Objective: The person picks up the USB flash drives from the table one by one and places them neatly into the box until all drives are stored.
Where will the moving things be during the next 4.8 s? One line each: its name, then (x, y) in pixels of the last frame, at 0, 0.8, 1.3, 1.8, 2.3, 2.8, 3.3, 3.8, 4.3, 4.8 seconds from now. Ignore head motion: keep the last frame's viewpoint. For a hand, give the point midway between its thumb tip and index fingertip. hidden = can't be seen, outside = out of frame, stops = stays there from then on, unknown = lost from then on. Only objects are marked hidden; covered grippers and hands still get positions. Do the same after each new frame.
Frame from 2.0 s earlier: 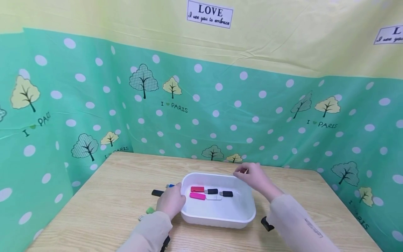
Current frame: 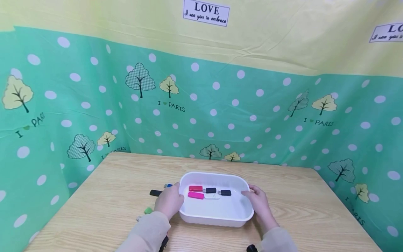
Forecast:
black USB flash drive: (156, 193) (156, 193) (156, 193) (156, 193) (162, 194) (163, 191) (177, 176) (208, 178) (222, 187) (227, 191)
left hand: (178, 191) (177, 191) (178, 186) (158, 186) (156, 197) (155, 197) (169, 183) (198, 183) (211, 191) (217, 195)

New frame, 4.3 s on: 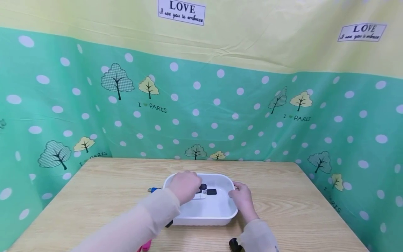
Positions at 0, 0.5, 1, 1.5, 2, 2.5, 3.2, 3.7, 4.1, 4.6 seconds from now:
black USB flash drive: (203, 187) (209, 191) (213, 192) (214, 192) (215, 191) (217, 195) (217, 197) (217, 197) (216, 196) (212, 196)
left hand: (195, 192) (202, 195) (206, 195) (206, 191) (209, 193) (211, 197) (211, 198) (211, 197) (209, 197) (208, 192)

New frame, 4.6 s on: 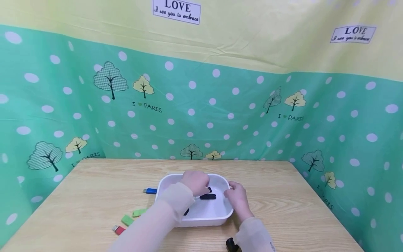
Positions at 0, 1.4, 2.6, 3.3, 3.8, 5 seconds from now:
blue USB flash drive: (150, 191) (150, 191) (154, 192) (154, 190) (153, 187) (154, 176)
left hand: (204, 192) (156, 177) (149, 196) (148, 195) (147, 192) (149, 182)

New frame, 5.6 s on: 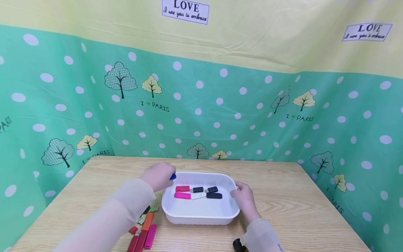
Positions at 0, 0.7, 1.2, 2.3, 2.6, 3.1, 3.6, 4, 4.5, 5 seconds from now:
blue USB flash drive: (173, 176) (184, 189) (188, 196) (187, 200) (187, 200) (187, 201) (187, 202) (186, 202) (182, 203) (182, 203)
left hand: (169, 182) (181, 194) (185, 200) (182, 203) (182, 203) (182, 204) (181, 204) (181, 204) (182, 201) (174, 192)

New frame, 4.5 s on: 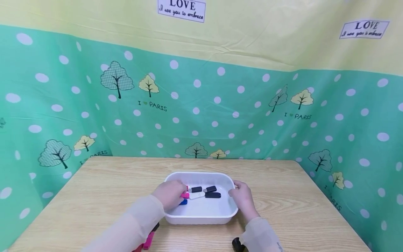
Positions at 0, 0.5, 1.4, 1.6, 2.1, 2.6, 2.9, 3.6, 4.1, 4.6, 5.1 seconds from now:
green USB flash drive: hidden (152, 209) (149, 210) (150, 209) (150, 204) (150, 193) (153, 187) (178, 190) (182, 202) (182, 207) (182, 208)
left hand: (180, 200) (172, 192) (144, 214) (144, 215) (145, 209) (145, 199) (149, 193) (172, 196) (176, 207) (177, 212) (175, 212)

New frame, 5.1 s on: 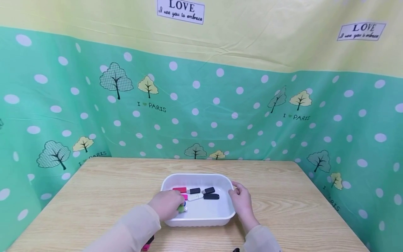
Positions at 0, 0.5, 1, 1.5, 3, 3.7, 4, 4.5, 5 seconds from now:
left hand: (175, 213) (174, 212) (175, 212) (175, 212) (167, 194) (150, 202) (145, 213) (144, 224) (145, 224)

